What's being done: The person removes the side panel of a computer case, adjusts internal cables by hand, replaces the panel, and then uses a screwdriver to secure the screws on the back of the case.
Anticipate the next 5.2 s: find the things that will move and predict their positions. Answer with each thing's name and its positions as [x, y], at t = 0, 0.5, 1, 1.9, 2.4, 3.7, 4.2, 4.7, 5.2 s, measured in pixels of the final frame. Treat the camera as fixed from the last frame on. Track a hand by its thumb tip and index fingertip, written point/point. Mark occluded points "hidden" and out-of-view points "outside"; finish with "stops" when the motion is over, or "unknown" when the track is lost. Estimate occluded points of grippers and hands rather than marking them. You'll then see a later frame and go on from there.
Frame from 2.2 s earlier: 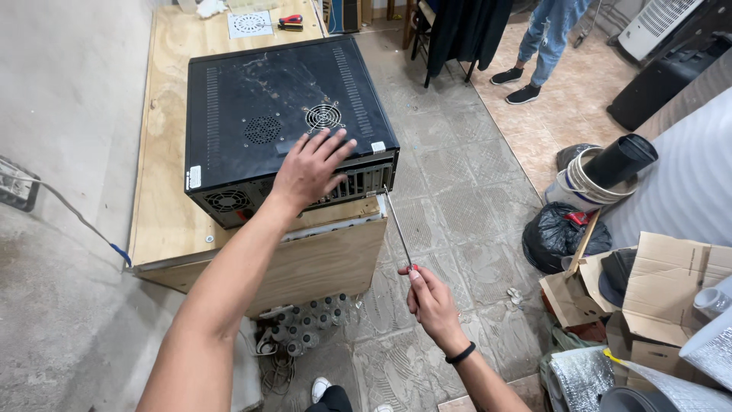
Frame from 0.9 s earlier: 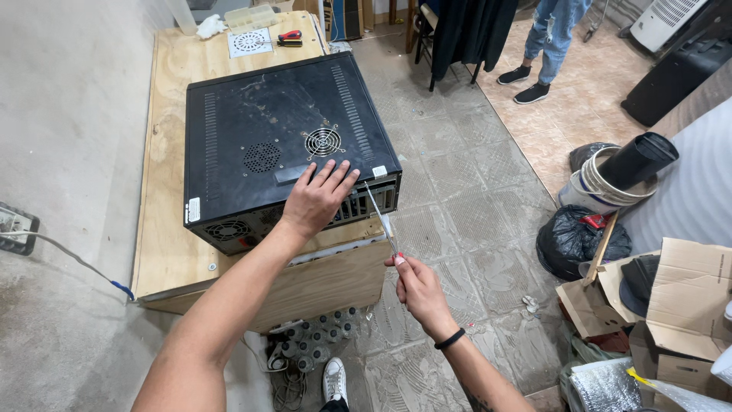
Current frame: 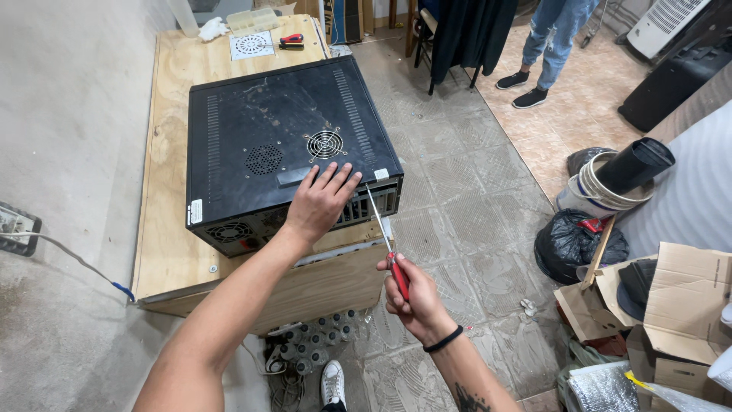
right hand: [400, 256]/[379, 265] [396, 263]/[400, 263] [390, 262]/[394, 266] [399, 265]/[406, 256] [399, 265]/[404, 260] [403, 262]/[408, 258] [400, 267]/[404, 259] [405, 264]/[407, 266] [412, 273]/[415, 258]

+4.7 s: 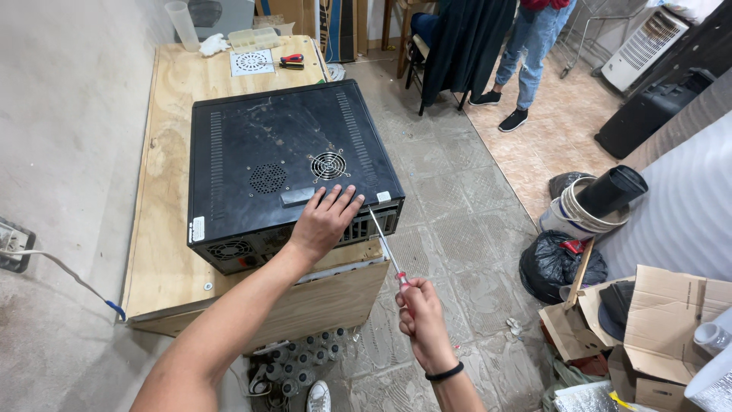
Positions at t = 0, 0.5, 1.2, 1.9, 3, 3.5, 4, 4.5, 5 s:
left hand: [344, 210]/[362, 198] [344, 208]/[362, 197] [343, 208]/[362, 196] [345, 209]/[363, 196] [344, 208]/[362, 196] [345, 209]/[362, 196] [385, 250]/[398, 251] [378, 238]/[394, 229] [341, 211]/[367, 194]
right hand: [404, 286]/[405, 289] [411, 296]/[413, 281] [411, 289]/[416, 274] [399, 289]/[400, 289] [396, 291]/[401, 275] [407, 279]/[403, 286] [409, 278]/[404, 285] [397, 293]/[406, 275] [397, 288]/[398, 282]

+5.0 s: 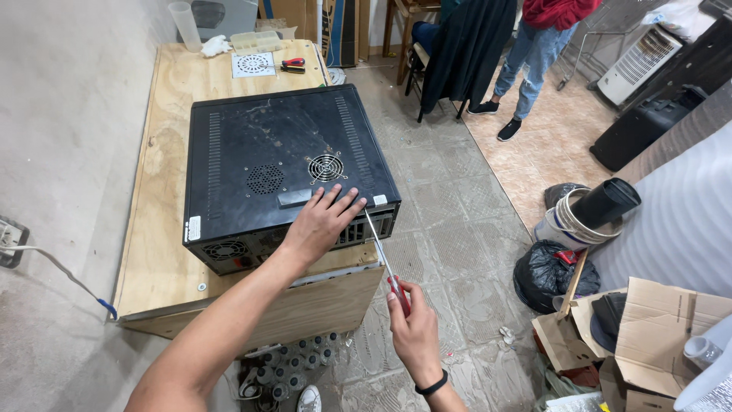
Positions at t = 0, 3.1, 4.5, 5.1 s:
long red-handled screwdriver: [389, 270] [351, 59] [305, 56] [395, 70]
right hand: [391, 294]/[393, 287] [353, 65]/[349, 64] [305, 66]/[303, 66] [401, 87]/[400, 87]

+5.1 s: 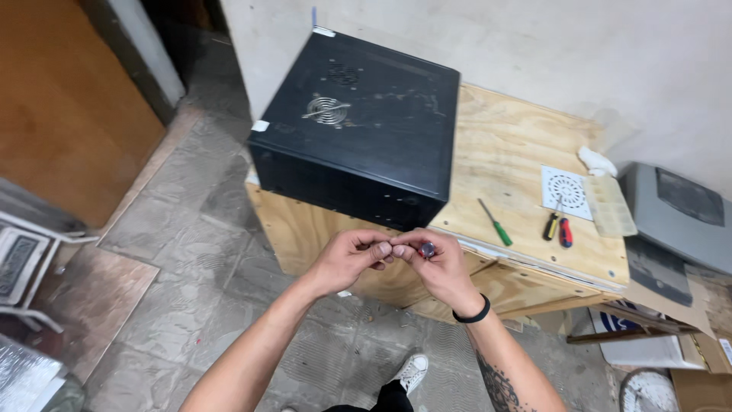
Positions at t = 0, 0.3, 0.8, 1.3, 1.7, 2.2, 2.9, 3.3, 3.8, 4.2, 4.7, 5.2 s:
long red-handled screwdriver: [427, 250] [310, 241] [192, 175] [164, 116] [159, 37] [233, 19] [283, 66] [265, 78] [211, 83] [190, 88] [217, 87] [252, 77]
small metal screw: hidden hidden [126, 169] [91, 86] [125, 41] [216, 39] [314, 36] [307, 44] [264, 55] [243, 74] [267, 78] [304, 67]
left hand: [394, 246]/[401, 244] [291, 246]/[298, 239] [129, 169]/[126, 162] [91, 90]/[86, 83] [126, 43]/[127, 35] [221, 39]/[228, 36] [311, 34]/[316, 40] [305, 38]/[310, 46] [264, 52]/[261, 59] [242, 72]/[242, 77] [267, 76]/[264, 82] [301, 74]/[302, 81]
right hand: [394, 246]/[390, 238] [282, 251]/[275, 240] [204, 171]/[202, 164] [182, 126]/[179, 114] [147, 56]/[167, 50] [219, 29]/[234, 34] [271, 70]/[277, 75] [248, 75]/[254, 89] [193, 78]/[204, 91] [171, 81]/[178, 96] [202, 78]/[208, 89] [237, 70]/[244, 77]

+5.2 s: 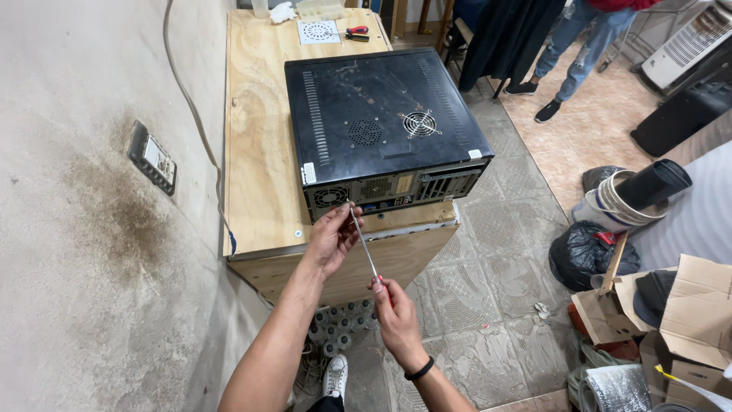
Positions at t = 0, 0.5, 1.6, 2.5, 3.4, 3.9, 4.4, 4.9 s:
long red-handled screwdriver: [373, 267] [371, 258] [367, 249] [366, 245] stops
small metal screw: [348, 200] [347, 192] [346, 186] [345, 184] stops
left hand: [349, 209]/[355, 205] [339, 188]/[339, 170] [337, 188]/[339, 172] [338, 187]/[338, 171] [348, 226]/[341, 225] [354, 216]/[366, 207] [354, 212]/[364, 204] [355, 209]/[363, 201]
right hand: [376, 286]/[367, 289] [377, 277]/[367, 280] [373, 264]/[360, 270] [368, 262]/[375, 269] [369, 260]/[359, 266] [346, 287]/[368, 260] [353, 280]/[364, 263] [360, 276]/[373, 258]

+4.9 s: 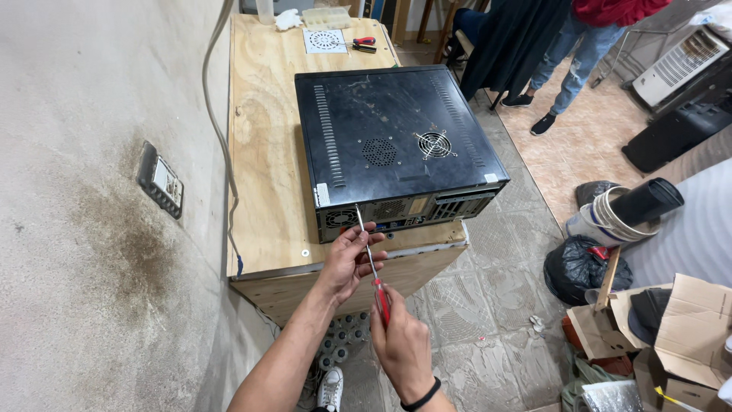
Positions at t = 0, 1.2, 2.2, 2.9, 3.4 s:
left hand: [367, 235]/[375, 227] [364, 225]/[371, 219] [362, 223]/[368, 219] [359, 221]/[366, 217] [356, 219]/[362, 215]
right hand: [374, 308]/[386, 288] [376, 305]/[378, 290] [378, 311]/[389, 293] [380, 300]/[377, 292] [377, 289]/[370, 286]

